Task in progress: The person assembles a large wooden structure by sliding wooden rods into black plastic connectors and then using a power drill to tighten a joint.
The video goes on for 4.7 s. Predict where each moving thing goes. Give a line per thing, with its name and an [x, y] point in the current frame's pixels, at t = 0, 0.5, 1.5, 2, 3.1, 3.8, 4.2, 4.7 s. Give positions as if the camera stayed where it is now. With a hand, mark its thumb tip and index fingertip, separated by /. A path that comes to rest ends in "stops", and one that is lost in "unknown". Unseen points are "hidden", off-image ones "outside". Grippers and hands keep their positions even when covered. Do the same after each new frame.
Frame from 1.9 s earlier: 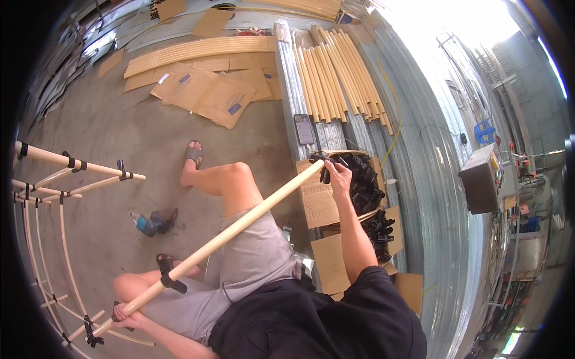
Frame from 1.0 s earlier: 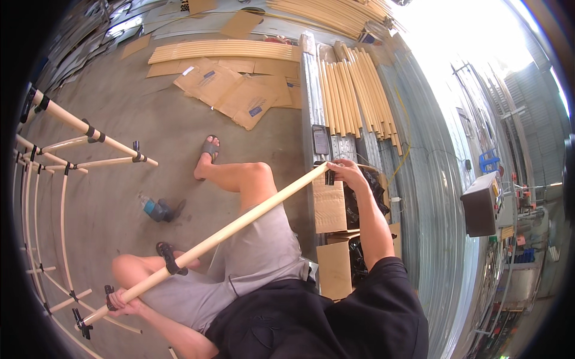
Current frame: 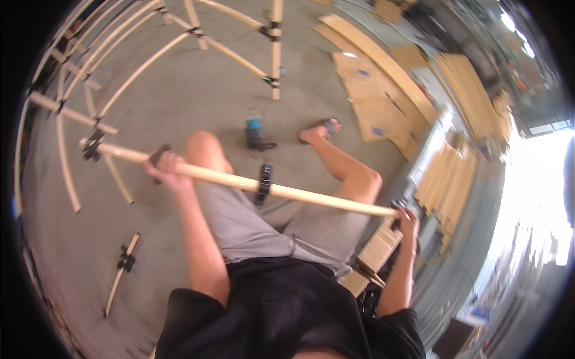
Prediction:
long beige rod with black connectors: [244, 184] [268, 181] [213, 129] [92, 155] [83, 290] [74, 260] [85, 232] [103, 250]
black plastic connector: [398, 215] [386, 206] [407, 158] [317, 116] [167, 191] [169, 180] [183, 173] [174, 203]
left hand: [145, 163]/[154, 157] [146, 151]/[157, 147] [71, 175]/[69, 119] unknown
right hand: [402, 207]/[403, 208] [393, 207]/[394, 204] [413, 165]/[411, 163] [321, 130]/[317, 119] [172, 193]/[169, 189] [174, 182]/[172, 180] [174, 173]/[177, 172] [171, 200]/[174, 203]

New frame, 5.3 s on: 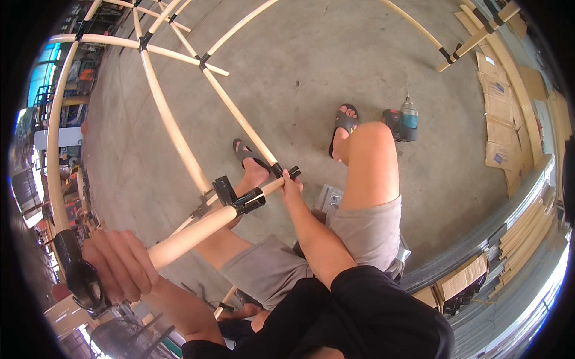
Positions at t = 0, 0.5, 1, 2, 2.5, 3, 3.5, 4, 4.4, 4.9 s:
long beige rod with black connectors: [199, 232] [189, 215] [187, 216] [204, 236] [208, 237] [99, 258] [202, 162] [280, 126] [287, 148] [262, 149]
left hand: [66, 292]/[116, 295] [57, 250]/[93, 261] [60, 250]/[93, 263] [72, 296]/[118, 302] [87, 297]/[125, 300] [83, 244]/[134, 245] [97, 242]/[147, 196] [205, 145]/[229, 142] [205, 146]/[225, 149] [210, 147]/[235, 146]
right hand: [285, 168]/[285, 171] [285, 167]/[289, 171] [280, 164]/[282, 168] [278, 159]/[278, 165] [275, 154]/[274, 161] [264, 156]/[271, 147] [236, 188]/[237, 160] [246, 184]/[238, 151] [245, 190]/[230, 167] [230, 188]/[224, 165]

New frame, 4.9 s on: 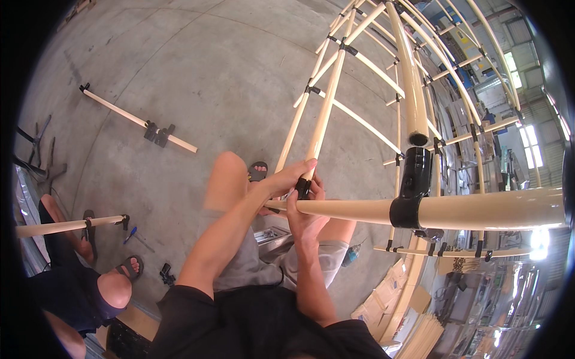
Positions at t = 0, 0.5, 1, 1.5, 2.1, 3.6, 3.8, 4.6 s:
long beige rod with black connectors: [359, 210] [363, 201] [456, 192] [470, 188] [487, 176] [475, 191] [475, 189] [482, 160]
left hand: [315, 159]/[318, 177] [314, 158]/[313, 167] [414, 85]/[420, 111] [417, 103]/[412, 119] [410, 99]/[407, 111] [418, 104]/[411, 121] [420, 106]/[414, 124] [489, 88]/[461, 53]
right hand: [294, 190]/[313, 179] [293, 190]/[316, 178] [387, 181]/[399, 162] [379, 164]/[381, 167] [378, 150]/[376, 153] [363, 166]/[366, 176] [358, 168]/[365, 177] [353, 208]/[372, 177]

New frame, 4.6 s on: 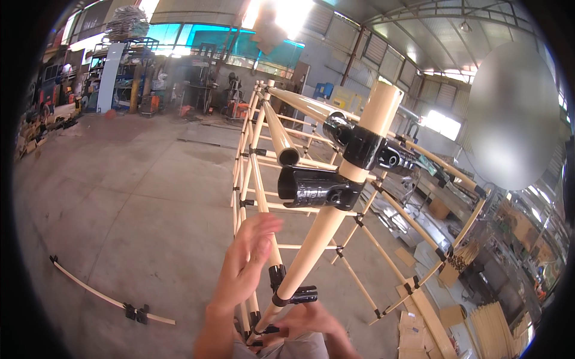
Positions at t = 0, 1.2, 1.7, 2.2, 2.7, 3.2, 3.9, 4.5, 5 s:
long beige rod with black connectors: [301, 265] [305, 280] [304, 281] [317, 277] [302, 294] [292, 288] [296, 273] [298, 269] [291, 271]
left hand: [272, 239]/[267, 215] [325, 180]/[340, 164] [313, 174]/[344, 195] [349, 188]/[337, 200] [339, 178]/[334, 218] [319, 161]/[334, 214] [269, 133]/[316, 147] [285, 131]/[318, 141] [293, 120]/[330, 140]
right hand: [284, 318]/[285, 295] [368, 165]/[377, 131] [372, 159]/[383, 128] [365, 163]/[376, 132] [363, 161]/[379, 132] [356, 157]/[363, 130] [362, 157]/[373, 128] [374, 152]/[382, 127] [389, 148]/[390, 132]

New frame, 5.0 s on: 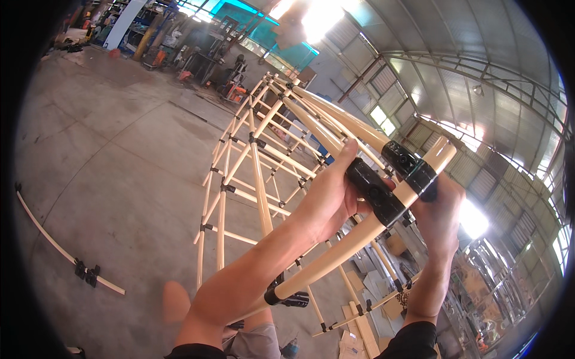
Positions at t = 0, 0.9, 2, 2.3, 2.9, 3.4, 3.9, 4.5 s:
long beige rod with black connectors: [310, 274] [350, 257] [344, 259] [347, 263] [331, 264] [322, 265] [323, 266] [308, 272]
left hand: [353, 138]/[376, 165] [338, 201]/[348, 141] [376, 153]/[367, 117] [391, 159]/[380, 116] [383, 158]/[375, 123] [372, 152]/[361, 113] [367, 154]/[352, 113] [370, 158]/[321, 119]
right hand: [412, 186]/[418, 174] [381, 189]/[402, 168] [356, 153]/[370, 121] [355, 165]/[376, 132] [388, 152]/[366, 140] [382, 141]/[353, 139] [386, 149]/[366, 126] [393, 149]/[358, 127]

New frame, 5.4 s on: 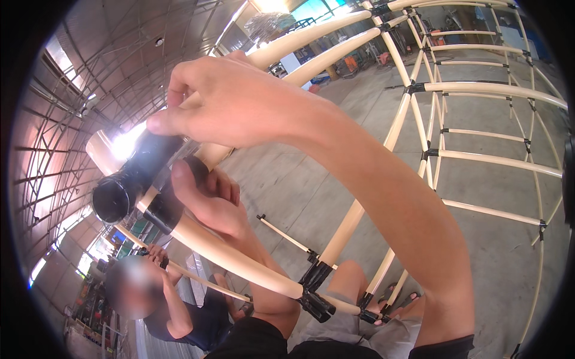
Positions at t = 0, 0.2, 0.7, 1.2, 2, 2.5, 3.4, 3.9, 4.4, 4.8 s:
long beige rod with black connectors: [247, 269] [243, 267] [239, 268] [235, 263] [244, 270] [243, 268] [240, 263] [231, 263] [228, 262] [233, 264]
left hand: [170, 164]/[199, 161] [173, 166]/[201, 161] [174, 171]/[202, 148] [177, 175]/[206, 151] [167, 177]/[208, 145] [165, 179]/[207, 145] [173, 177]/[199, 138] [175, 180]/[200, 140] [192, 188]/[218, 141] [132, 200]/[217, 155]
right hand: [151, 133]/[185, 109] [153, 135]/[185, 108] [170, 126]/[193, 110] [171, 121]/[196, 111] [169, 123]/[192, 106] [167, 130]/[193, 108] [170, 115]/[188, 110] [195, 156]/[171, 127] [189, 169]/[179, 145] [186, 169]/[174, 147]

